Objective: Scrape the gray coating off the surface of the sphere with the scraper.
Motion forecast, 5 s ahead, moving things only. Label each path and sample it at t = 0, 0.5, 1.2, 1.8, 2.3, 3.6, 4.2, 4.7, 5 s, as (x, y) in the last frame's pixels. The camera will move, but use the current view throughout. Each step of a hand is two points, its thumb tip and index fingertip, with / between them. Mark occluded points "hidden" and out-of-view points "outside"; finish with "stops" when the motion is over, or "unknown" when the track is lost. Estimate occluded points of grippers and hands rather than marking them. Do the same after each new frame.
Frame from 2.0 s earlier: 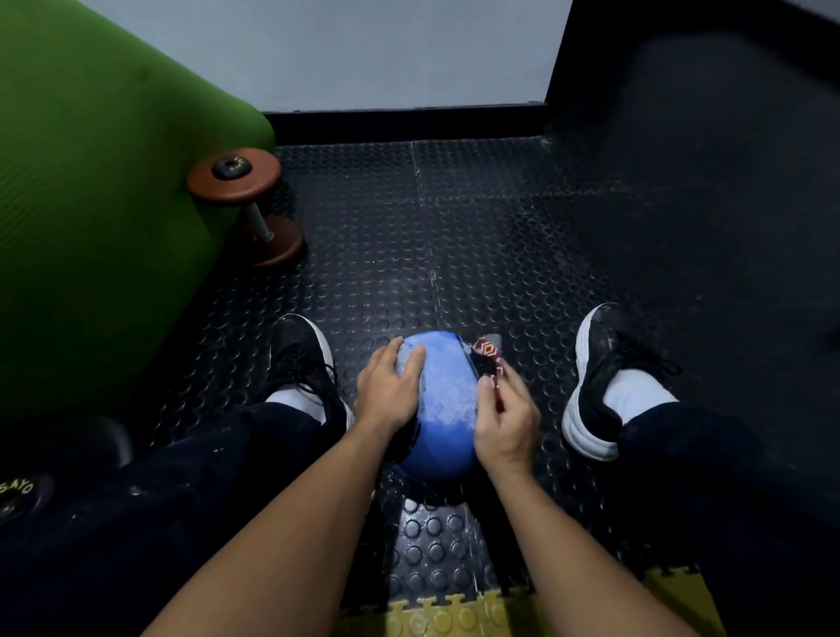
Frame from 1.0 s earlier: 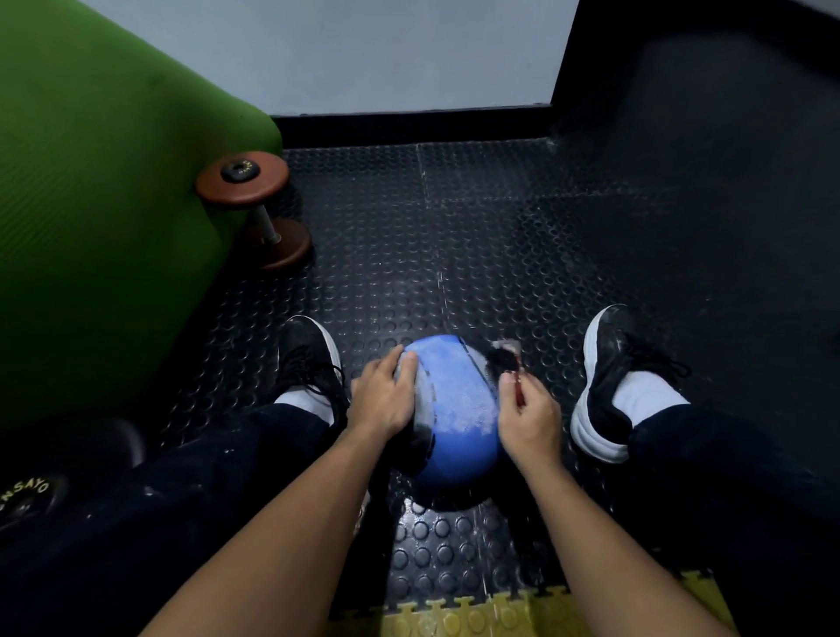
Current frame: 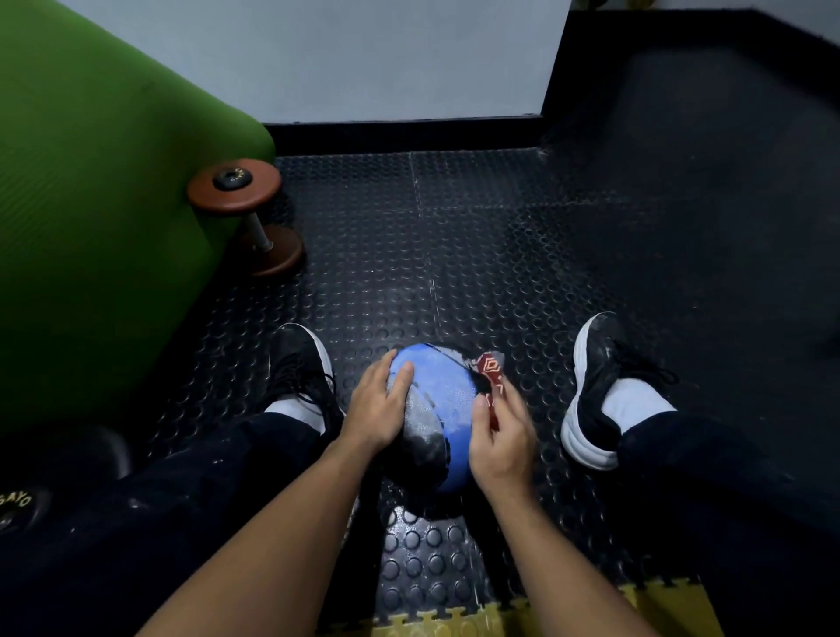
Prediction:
blue and black ball with gray coating: (442, 416) (444, 418) (448, 418) (448, 418) (450, 417) (441, 416) (454, 418) (460, 417) (461, 420)
red and black scraper: (491, 378) (496, 380) (488, 368) (502, 383) (509, 381) (483, 377) (517, 385) (529, 387) (520, 369)
left hand: (408, 364)/(394, 349) (408, 363)/(396, 348) (410, 365)/(393, 351) (406, 367)/(389, 354) (409, 369)/(390, 355) (418, 370)/(395, 350) (440, 370)/(410, 348) (450, 371)/(418, 351) (455, 369)/(424, 344)
right hand: (482, 397)/(485, 377) (491, 397)/(488, 382) (488, 375)/(483, 369) (496, 398)/(492, 391) (507, 376)/(499, 400) (477, 402)/(478, 382) (505, 400)/(509, 383) (525, 380)/(510, 401) (513, 369)/(505, 381)

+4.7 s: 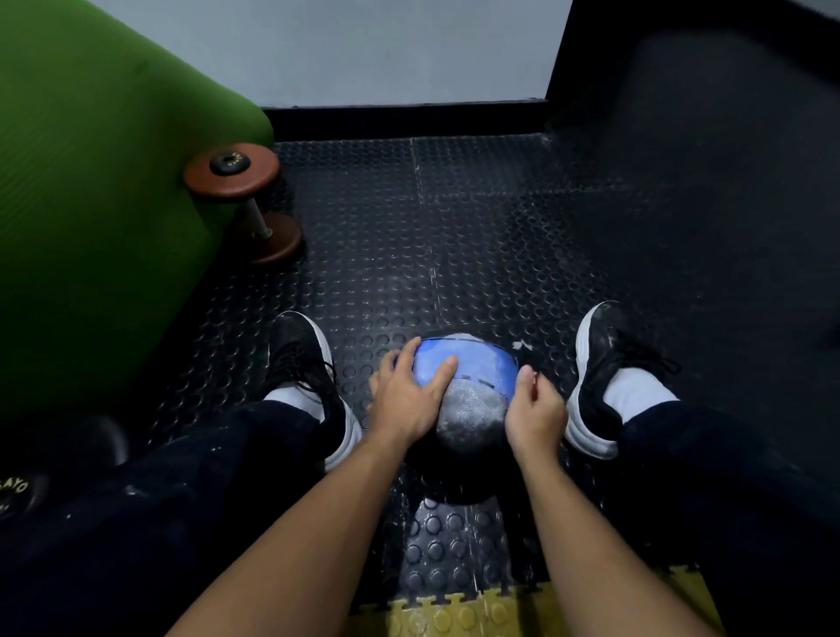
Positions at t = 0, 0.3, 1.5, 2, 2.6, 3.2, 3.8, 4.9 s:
red and black scraper: (532, 376) (522, 357) (512, 367) (522, 370) (497, 346) (539, 382) (514, 361) (500, 339)
left hand: (451, 359)/(419, 339) (456, 357)/(425, 332) (419, 359)/(399, 344) (430, 355)/(407, 340) (430, 351)/(407, 340) (441, 355)/(414, 342) (452, 354)/(430, 336) (443, 339)/(417, 332)
right hand: (527, 368)/(512, 390) (515, 357)/(506, 370) (504, 382)/(504, 368) (518, 368)/(512, 372) (493, 351)/(488, 346) (537, 374)/(522, 396) (510, 374)/(502, 367) (502, 341)/(497, 363)

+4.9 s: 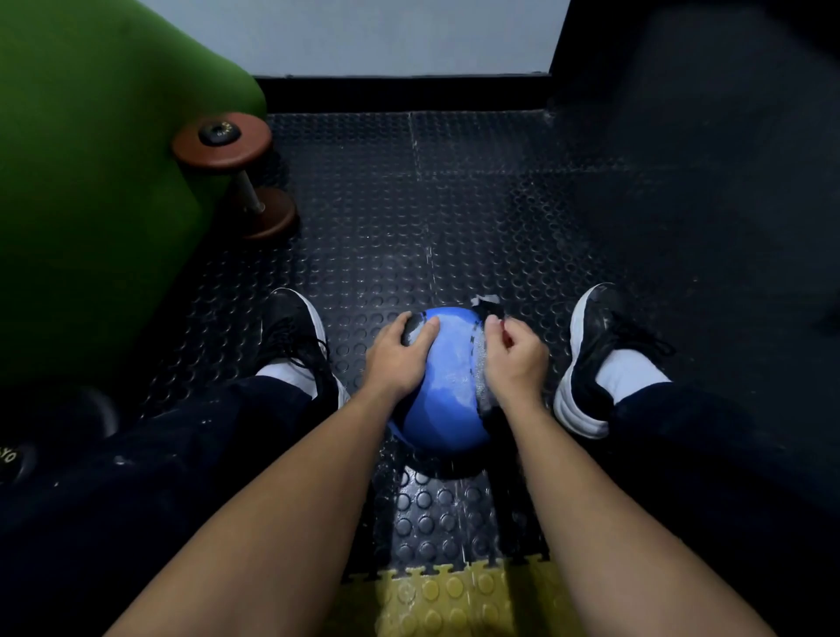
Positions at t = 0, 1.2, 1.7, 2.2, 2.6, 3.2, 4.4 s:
red and black scraper: (493, 318) (516, 341) (503, 336) (516, 344) (515, 345) (485, 334) (517, 344)
left hand: (436, 317)/(410, 310) (427, 325)/(401, 321) (433, 324)/(415, 312) (422, 326)/(403, 317) (410, 328)/(392, 321) (402, 331)/(385, 324) (433, 326)/(420, 311)
right hand: (496, 319)/(490, 342) (517, 338)/(507, 358) (505, 346)/(496, 346) (513, 345)/(502, 360) (515, 342)/(504, 365) (479, 351)/(477, 338) (510, 361)/(506, 355)

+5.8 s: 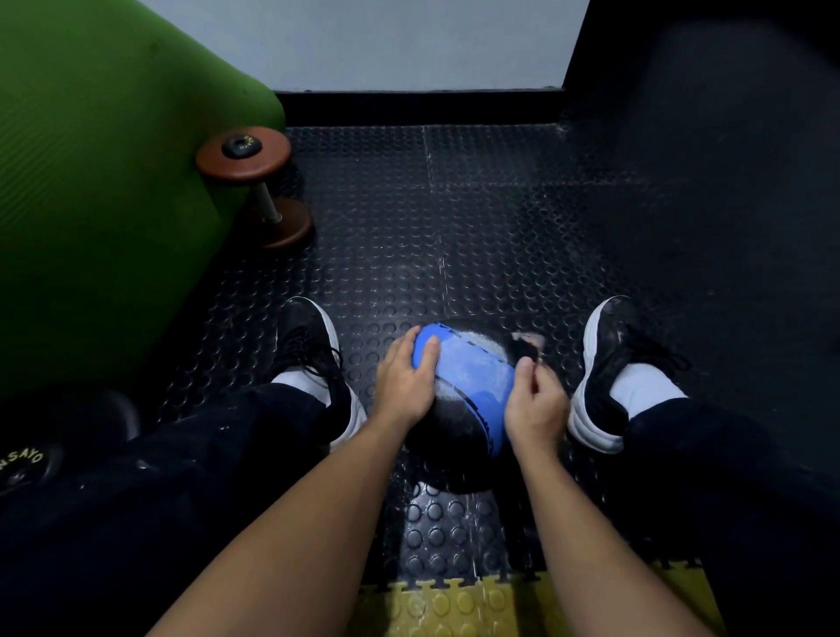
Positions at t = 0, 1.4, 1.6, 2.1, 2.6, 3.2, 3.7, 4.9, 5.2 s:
red and black scraper: (528, 355) (537, 359) (517, 344) (508, 339) (516, 354) (521, 343) (509, 335) (482, 351) (481, 343)
left hand: (432, 338)/(417, 325) (427, 336)/(421, 326) (426, 336)/(418, 326) (421, 337)/(418, 328) (410, 343)/(407, 334) (422, 338)/(417, 335) (424, 334)/(399, 335) (405, 341)/(403, 333) (408, 341)/(405, 333)
right hand: (529, 360)/(520, 365) (533, 363)/(521, 377) (517, 352)/(511, 347) (512, 355)/(504, 355) (512, 371)/(508, 364) (515, 346)/(512, 339) (513, 346)/(505, 335) (478, 374)/(480, 351) (471, 357)/(471, 337)

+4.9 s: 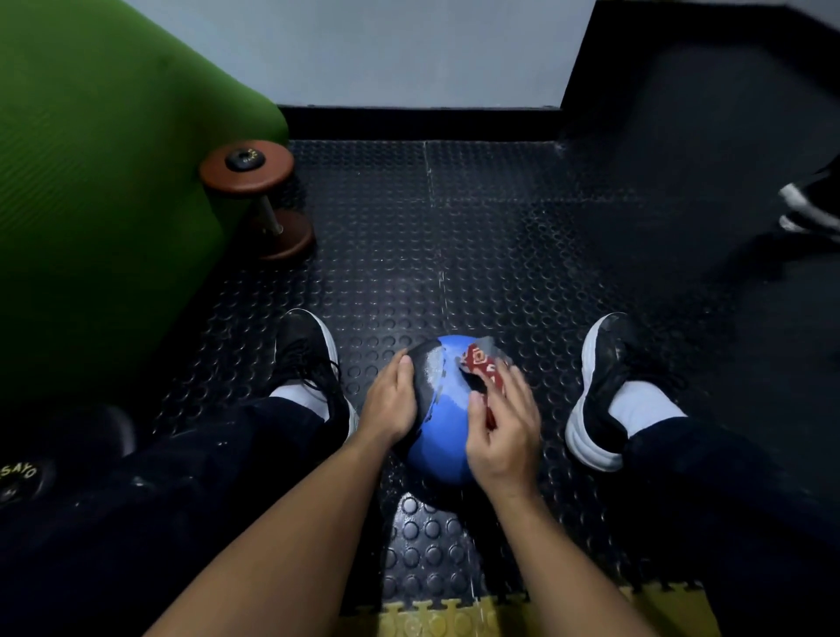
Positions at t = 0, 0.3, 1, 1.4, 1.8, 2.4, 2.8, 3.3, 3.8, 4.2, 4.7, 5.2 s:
red and black scraper: (482, 369) (480, 361) (517, 360) (513, 370) (503, 391) (504, 366) (502, 357) (480, 355) (493, 346) (502, 365) (498, 361) (464, 377)
left hand: (404, 357)/(402, 349) (407, 358)/(404, 349) (412, 364)/(406, 373) (425, 349)/(427, 338) (418, 349)/(422, 339) (414, 356)/(415, 344) (419, 354)/(418, 342) (416, 355)/(415, 344) (423, 351)/(412, 357) (428, 355)/(435, 342) (421, 353)/(424, 341) (417, 353)/(421, 342)
right hand: (477, 393)/(479, 369) (471, 376)/(470, 355) (516, 364)/(508, 368) (508, 393)/(508, 376) (491, 422)/(498, 389) (482, 371)/(495, 350) (492, 361)/(495, 345) (472, 370)/(474, 350) (495, 353)/(488, 351) (497, 378)/(498, 363) (484, 372)/(487, 355) (460, 397)/(459, 370)

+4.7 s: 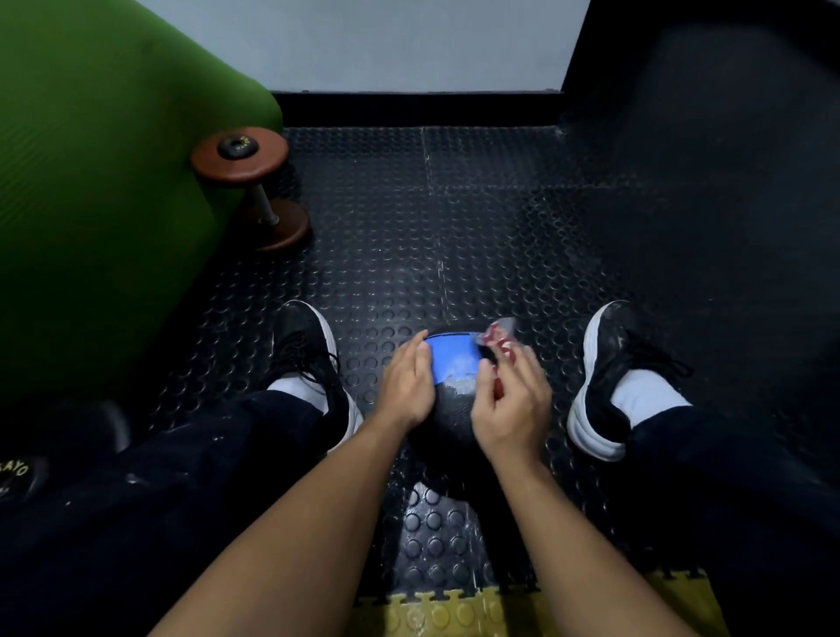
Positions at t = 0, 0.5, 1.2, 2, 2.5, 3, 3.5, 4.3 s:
red and black scraper: (500, 349) (465, 366) (494, 344) (506, 346) (464, 354) (493, 349) (515, 349) (518, 356)
left hand: (421, 343)/(424, 330) (418, 343)/(421, 332) (424, 352)/(419, 338) (419, 353)/(415, 341) (411, 352)/(409, 343) (422, 347)/(416, 328) (422, 351)/(422, 334) (426, 352)/(423, 335)
right hand: (486, 362)/(489, 344) (462, 387)/(460, 360) (482, 353)/(484, 336) (493, 354)/(495, 339) (454, 369)/(451, 345) (486, 365)/(482, 342) (498, 361)/(502, 341) (510, 362)/(514, 343)

